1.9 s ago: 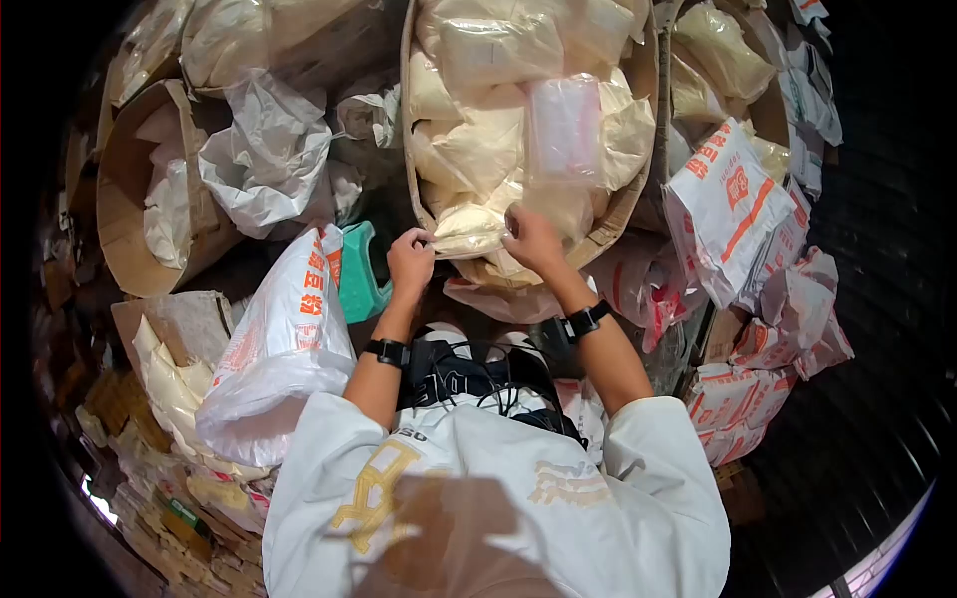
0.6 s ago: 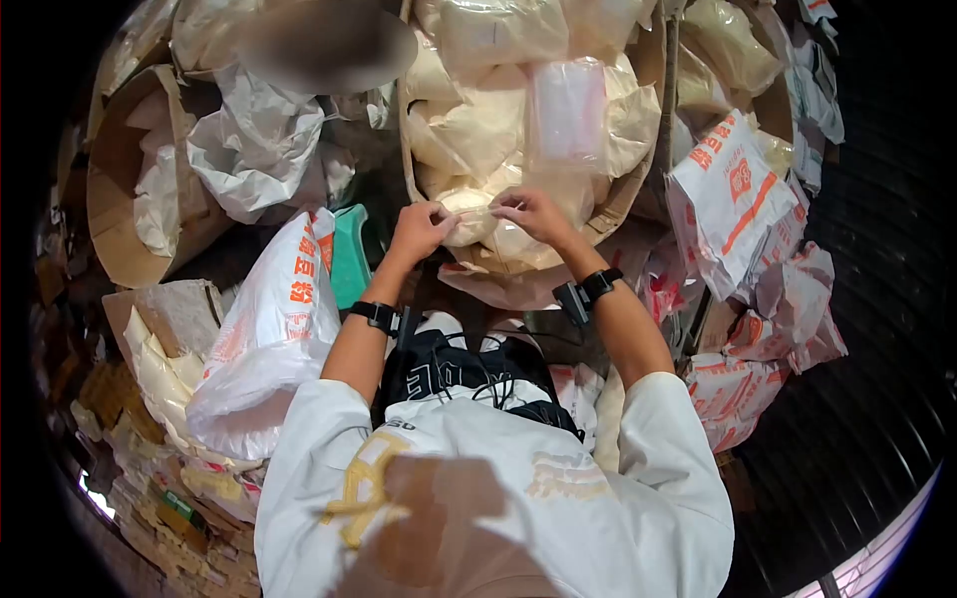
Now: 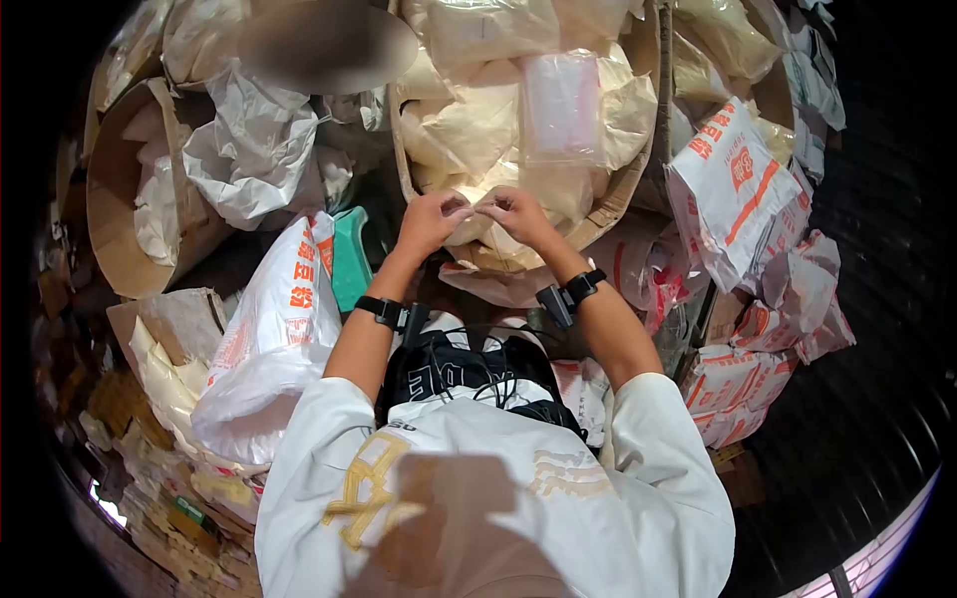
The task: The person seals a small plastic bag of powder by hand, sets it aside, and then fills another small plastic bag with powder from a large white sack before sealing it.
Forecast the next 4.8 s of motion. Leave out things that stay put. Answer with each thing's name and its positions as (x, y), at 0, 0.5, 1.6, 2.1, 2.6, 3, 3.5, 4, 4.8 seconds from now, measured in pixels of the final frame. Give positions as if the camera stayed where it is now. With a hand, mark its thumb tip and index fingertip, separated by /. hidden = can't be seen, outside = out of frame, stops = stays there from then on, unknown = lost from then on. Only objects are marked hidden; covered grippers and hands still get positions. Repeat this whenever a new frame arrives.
zip bag of cream powder: (473, 221) (478, 219) (459, 210) (448, 209) (468, 209) (478, 210) (459, 209) (449, 209) (445, 225)
left hand: (470, 211)/(464, 207) (475, 205)/(472, 204) (428, 223)/(425, 220) (414, 211)/(414, 214) (466, 203)/(455, 195) (479, 192)/(473, 190) (436, 207)/(427, 210) (403, 220)/(400, 224) (395, 234)/(390, 235)
right hand: (480, 209)/(479, 211) (488, 204)/(486, 207) (491, 193)/(496, 203) (473, 198)/(474, 192) (483, 184)/(483, 189) (483, 184)/(487, 192) (479, 184)/(482, 194) (478, 184)/(481, 187) (455, 227)/(473, 223)

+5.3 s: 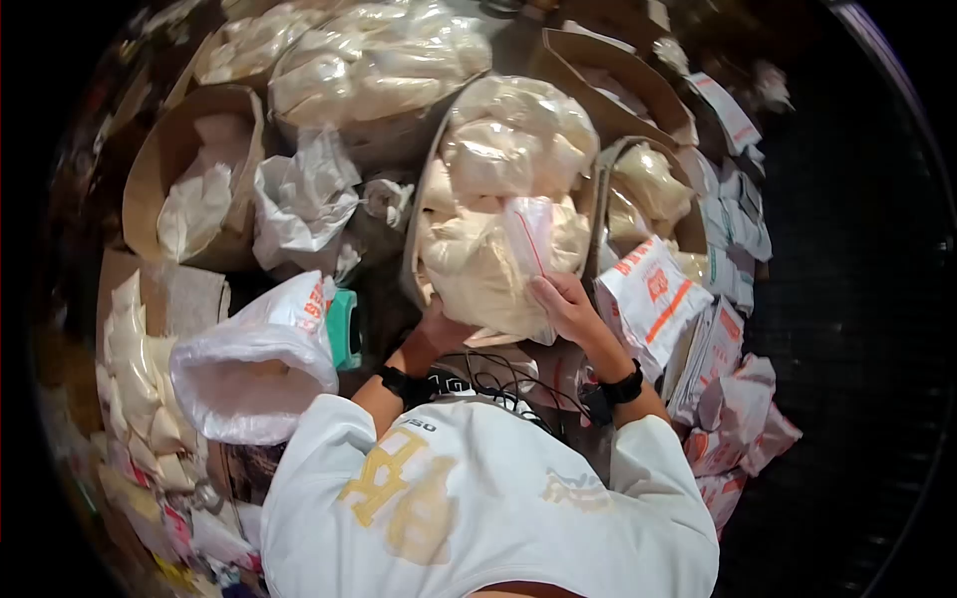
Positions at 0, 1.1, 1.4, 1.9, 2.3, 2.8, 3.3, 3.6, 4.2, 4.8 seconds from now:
zip bag of cream powder: (478, 284) (337, 175) (281, 5) hidden hidden hidden hidden hidden hidden hidden
single clear zip bag: hidden hidden hidden hidden hidden hidden hidden (502, 271) (502, 289) (543, 270)
left hand: (457, 284)/(490, 273) (298, 222)/(305, 204) (275, 31)/(281, 33) (427, 250)/(429, 251) (428, 267)/(427, 268) (431, 281)/(430, 281) (431, 288)/(431, 289) (414, 290)/(414, 290) (435, 300)/(432, 297) (510, 279)/(522, 252)
right hand: (531, 282)/(538, 305) (538, 278)/(534, 287) (545, 312)/(541, 320) (530, 282)/(551, 276) (556, 240)/(584, 247) (548, 243)/(574, 243) (510, 277)/(509, 279) (507, 268)/(506, 267) (510, 298)/(511, 298) (557, 285)/(569, 285)

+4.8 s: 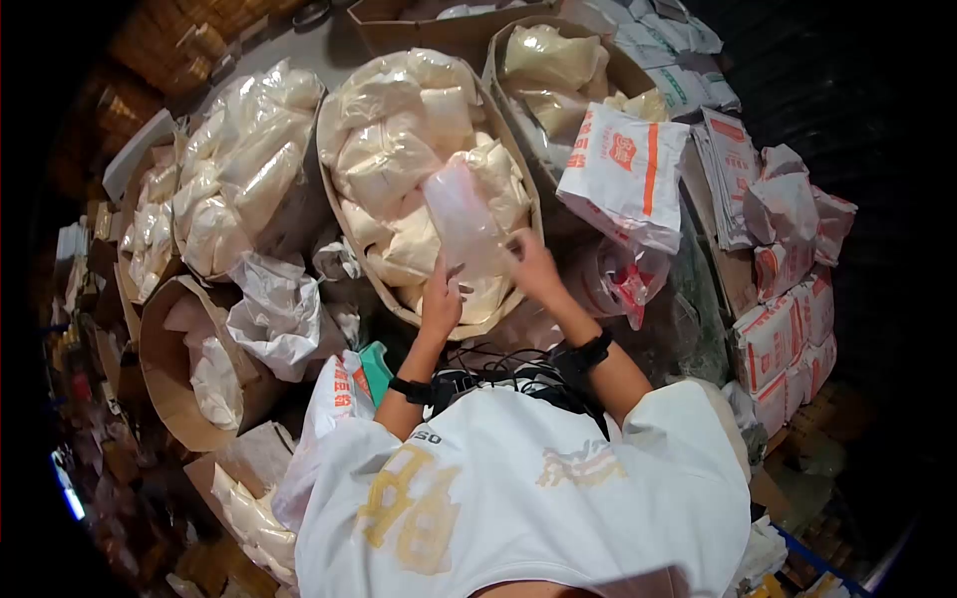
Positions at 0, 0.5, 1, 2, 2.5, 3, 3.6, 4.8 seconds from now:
thin plastic bag of cream powder: (501, 179) (501, 179) (501, 179) (501, 179) (501, 179) (501, 179) (492, 165) (486, 284)
single clear zip bag: (476, 247) (486, 271) (487, 291) (484, 288) (481, 283) (463, 281) (401, 273) (433, 275)
left hand: (454, 276)/(447, 244) (480, 276)/(481, 256) (479, 278)/(484, 269) (482, 282)/(485, 272) (478, 277)/(472, 277) (430, 278)/(419, 282) (391, 284)/(388, 288) (427, 265)/(424, 260)
right hand: (496, 253)/(510, 242) (481, 260)/(481, 265) (485, 264)/(485, 269) (484, 268)/(487, 269) (483, 271)/(487, 272) (493, 273)/(501, 275) (481, 186)/(513, 156) (487, 222)/(473, 227)

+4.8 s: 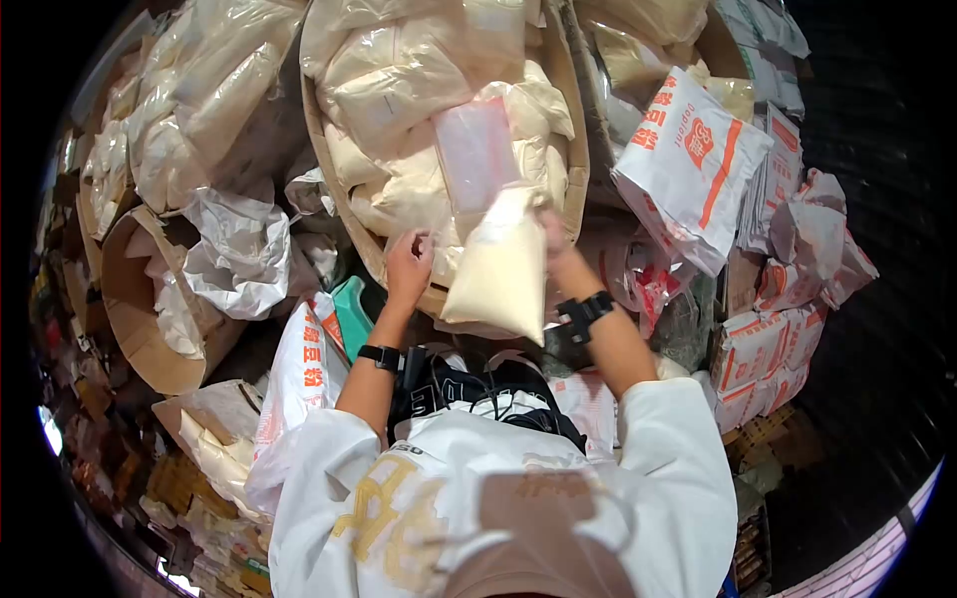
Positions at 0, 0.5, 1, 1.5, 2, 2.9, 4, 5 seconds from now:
thin plastic bag of cream powder: (501, 274) (442, 300) (444, 305) (451, 301) (450, 296) (466, 278) stops
single clear zip bag: (437, 257) (427, 248) (435, 253) (443, 262) (450, 281) (461, 281) stops
left hand: (431, 243)/(427, 233) (421, 241)/(440, 236) (431, 260)/(449, 259) (433, 266)/(447, 255) (428, 266)/(448, 260) (429, 265)/(431, 257) (427, 271)/(431, 266) (456, 276)/(438, 266)
right hand: (524, 207)/(503, 205) (445, 254)/(433, 244) (443, 252)/(455, 242) (470, 254)/(476, 257) (468, 253)/(456, 253) (481, 259)/(463, 254) (488, 248)/(465, 248) (481, 258)/(476, 259)

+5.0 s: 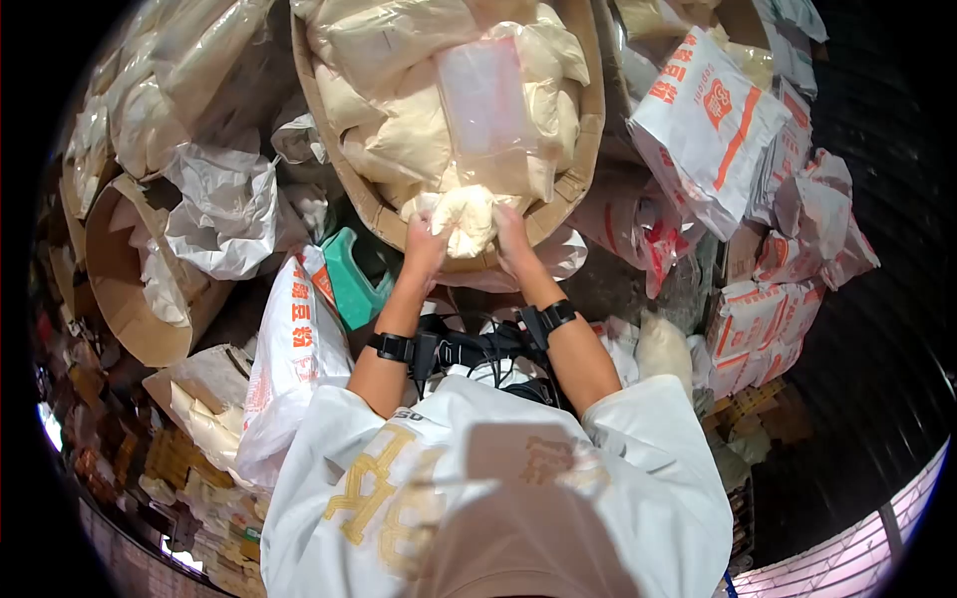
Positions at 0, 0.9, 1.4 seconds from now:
left hand: (457, 223)/(438, 212) (431, 219)/(426, 215) (437, 206)/(441, 199)
right hand: (486, 204)/(480, 205) (495, 230)/(501, 232) (477, 223)/(477, 207)

